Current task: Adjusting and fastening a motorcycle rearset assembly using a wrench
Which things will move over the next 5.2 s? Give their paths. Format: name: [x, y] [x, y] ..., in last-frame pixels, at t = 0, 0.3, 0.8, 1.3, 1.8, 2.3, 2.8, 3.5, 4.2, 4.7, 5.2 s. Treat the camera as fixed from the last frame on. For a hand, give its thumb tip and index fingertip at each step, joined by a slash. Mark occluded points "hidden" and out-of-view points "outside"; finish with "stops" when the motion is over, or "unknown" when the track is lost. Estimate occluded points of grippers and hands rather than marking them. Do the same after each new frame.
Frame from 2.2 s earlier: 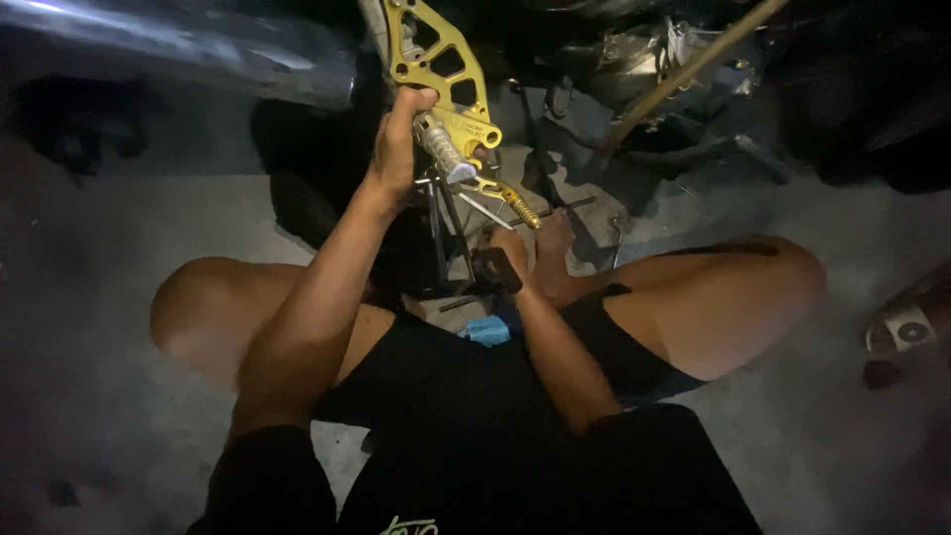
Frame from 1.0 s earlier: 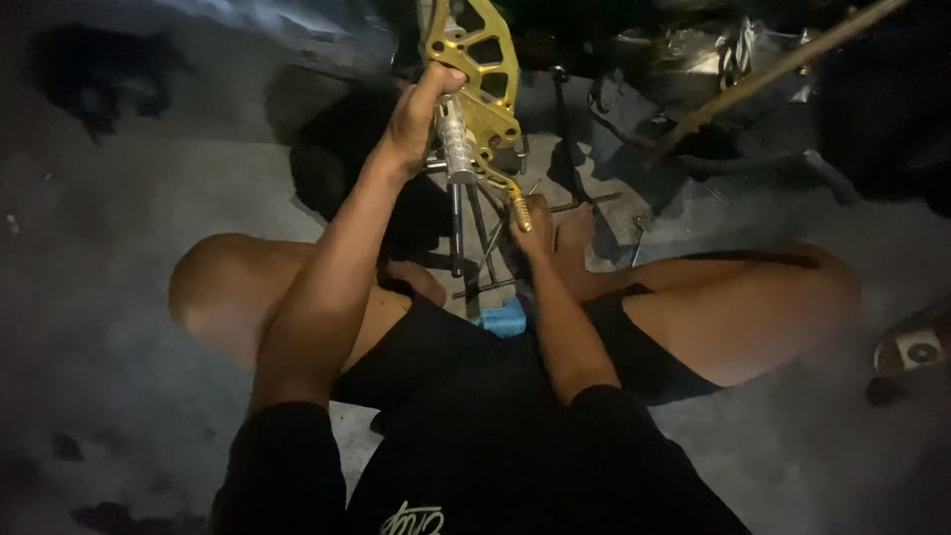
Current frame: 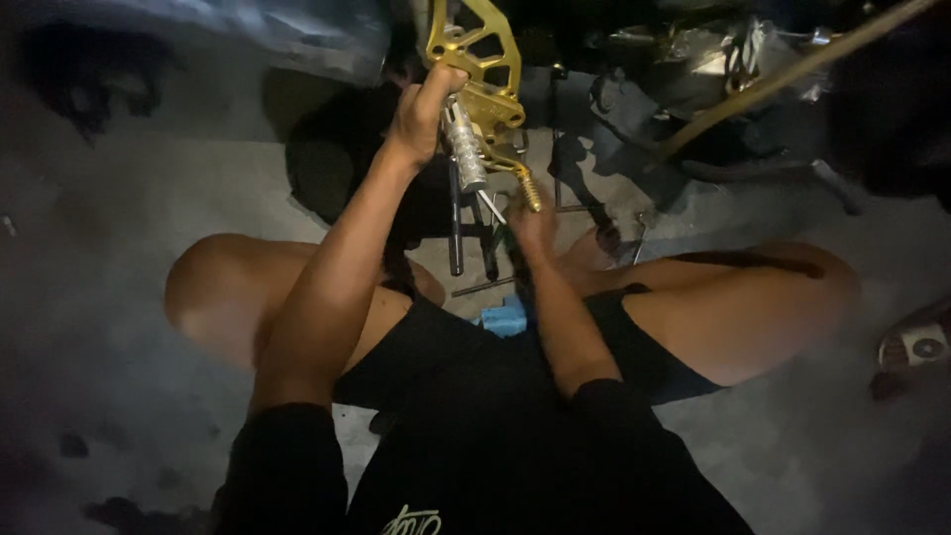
gold rearset assembly with footpeg: [475, 92] [474, 88] [475, 83] [478, 75] [477, 65] [482, 56] [488, 61] [486, 63] [468, 93] [460, 94] [450, 91]
dark T-handle socket wrench: [481, 241] [483, 241] [495, 227] [528, 267] [565, 237] [509, 221] [511, 215] [538, 221] [504, 225] [464, 239] [478, 231]
left hand: [451, 71]/[461, 105] [449, 71]/[462, 105] [452, 71]/[466, 97] [451, 63]/[464, 82] [462, 60]/[465, 70] [461, 59]/[454, 91] [460, 70]/[451, 96] [462, 77]/[452, 93] [447, 82]/[455, 103] [439, 89]/[446, 92] [434, 91]/[443, 96]
right hand: [520, 207]/[526, 189] [481, 226]/[482, 224] [480, 225]/[484, 220] [523, 263]/[517, 253] [560, 236]/[587, 189] [515, 177]/[510, 142] [519, 181]/[518, 144] [537, 171]/[516, 133] [509, 220]/[512, 208] [492, 220]/[488, 215] [561, 198]/[562, 201]

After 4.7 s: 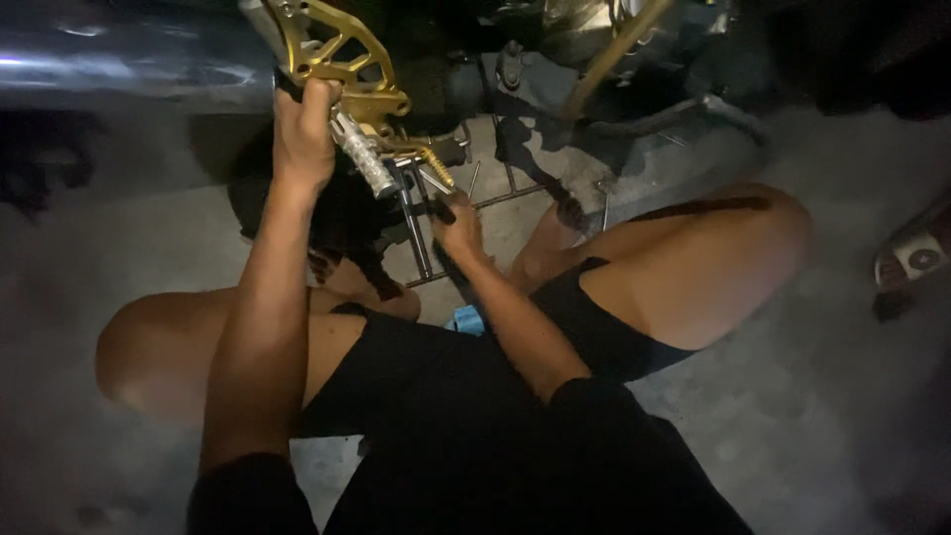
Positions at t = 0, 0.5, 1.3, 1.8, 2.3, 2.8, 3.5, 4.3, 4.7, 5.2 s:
gold rearset assembly with footpeg: [351, 86] [341, 86] [360, 75] [380, 67] [361, 57] [337, 49] [352, 50] [355, 73] [339, 64] [333, 58]
silver offset ring wrench: [605, 205] [605, 205] [556, 144] [457, 192] [137, 18] outside outside outside outside outside
left hand: [325, 86]/[338, 88] [322, 89]/[337, 93] [334, 71]/[354, 87] [354, 54]/[371, 89] [345, 66]/[328, 56] [338, 57]/[330, 45] [335, 64]/[342, 73] [321, 42]/[349, 83] [300, 33]/[344, 88] [301, 28]/[344, 80]
right hand: [444, 208]/[440, 204] [514, 171]/[516, 174] [573, 141]/[575, 142] [484, 174]/[468, 156] [352, 75]/[303, 13] [332, 5]/outside outside [375, 47]/[366, 47] [363, 40]/[353, 59] [359, 37]/[356, 52]

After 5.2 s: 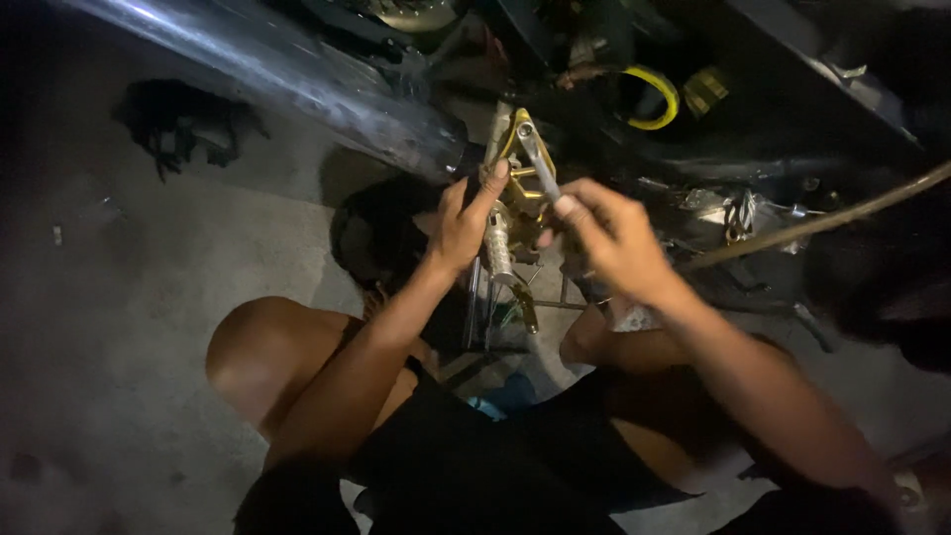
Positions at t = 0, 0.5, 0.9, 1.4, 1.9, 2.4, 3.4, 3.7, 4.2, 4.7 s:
silver offset ring wrench: [556, 201] [611, 188] [552, 211] [538, 210] [609, 164] [563, 214] [582, 199] [547, 217] [585, 170] [610, 169]
right hand: [562, 207]/[549, 210] [612, 199]/[599, 200] [548, 212]/[542, 219] [540, 213]/[534, 222] [621, 175]/[608, 171] [555, 221]/[549, 220] [584, 205]/[569, 182] [550, 214]/[539, 201] [594, 180]/[579, 159] [606, 187]/[600, 156]

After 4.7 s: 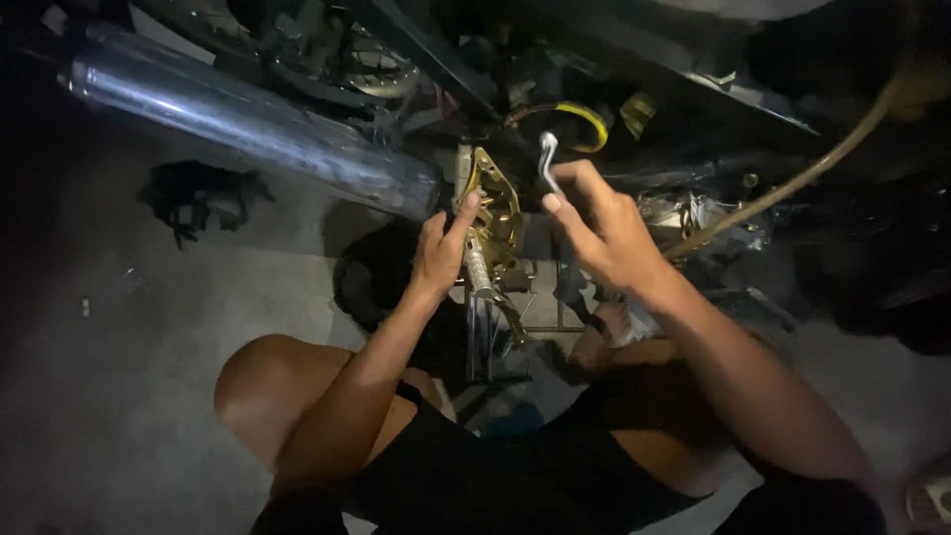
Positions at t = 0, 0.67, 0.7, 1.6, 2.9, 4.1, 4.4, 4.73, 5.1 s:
silver offset ring wrench: [556, 187] [507, 198] [507, 198] [522, 180] [519, 195] [511, 204] [507, 213] [531, 194] [511, 209]
right hand: [554, 203]/[546, 178] [506, 207]/[497, 208] [505, 207]/[496, 209] [549, 192]/[497, 153] [524, 200]/[502, 162] [511, 199]/[489, 164] [501, 193]/[485, 157] [545, 193]/[486, 160] [511, 193]/[490, 162]

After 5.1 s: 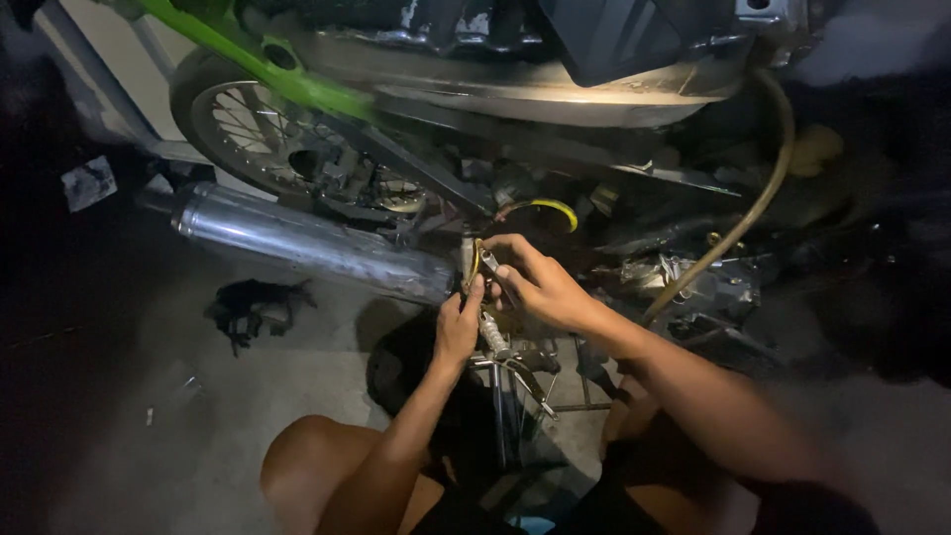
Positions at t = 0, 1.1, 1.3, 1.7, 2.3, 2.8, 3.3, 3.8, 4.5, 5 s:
silver offset ring wrench: [505, 284] [503, 294] [497, 286] [511, 263] [497, 287] [509, 263] [500, 288] [575, 250] [501, 290] [574, 223]
left hand: [485, 278]/[497, 302] [483, 291]/[491, 307] [484, 287]/[491, 304] [486, 281]/[488, 311] [486, 287]/[491, 305] [482, 288]/[480, 311] [487, 282]/[490, 298] [479, 291]/[482, 312] [483, 286]/[484, 303] [480, 299]/[483, 305]
right hand: [503, 271]/[485, 248] [495, 272]/[481, 245] [494, 268]/[483, 242] [514, 264]/[491, 240] [492, 270]/[488, 243] [525, 265]/[489, 240] [491, 271]/[488, 248] [510, 261]/[492, 251] [498, 269]/[499, 250] [512, 265]/[508, 262]

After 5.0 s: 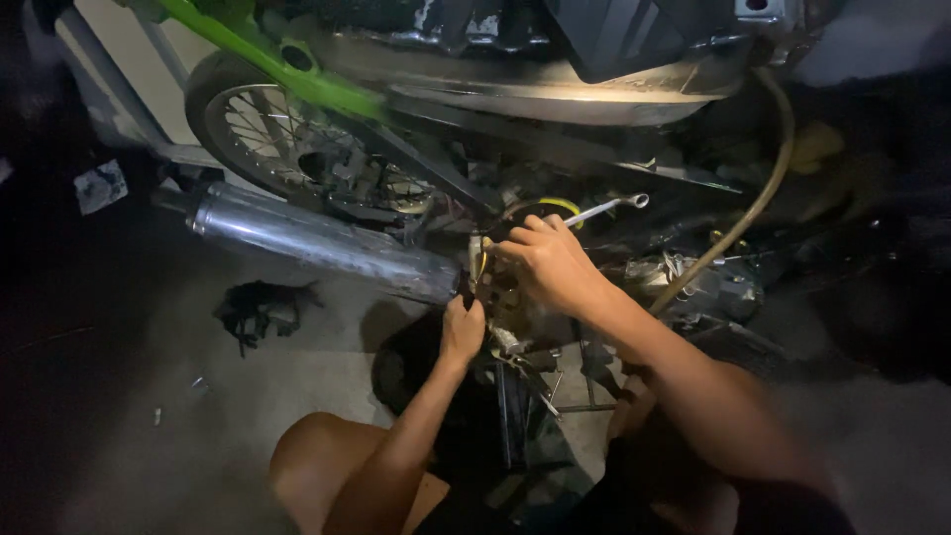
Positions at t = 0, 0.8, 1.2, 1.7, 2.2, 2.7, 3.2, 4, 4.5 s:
silver offset ring wrench: [575, 218] [506, 286] [574, 260] [528, 283] [518, 287] [524, 273] [583, 242] [582, 279] [543, 295]
left hand: [482, 296]/[485, 302] [488, 284]/[488, 305] [486, 286]/[484, 302] [498, 273]/[485, 292] [489, 292]/[490, 305] [491, 280]/[491, 297] [473, 299]/[479, 309] [489, 288]/[488, 300] [488, 289]/[487, 306]
right hand: [513, 261]/[510, 259] [500, 265]/[500, 240] [504, 260]/[489, 247] [523, 252]/[518, 226] [504, 262]/[508, 238] [495, 255]/[496, 246] [509, 260]/[497, 247] [499, 260]/[498, 250] [519, 272]/[500, 241]

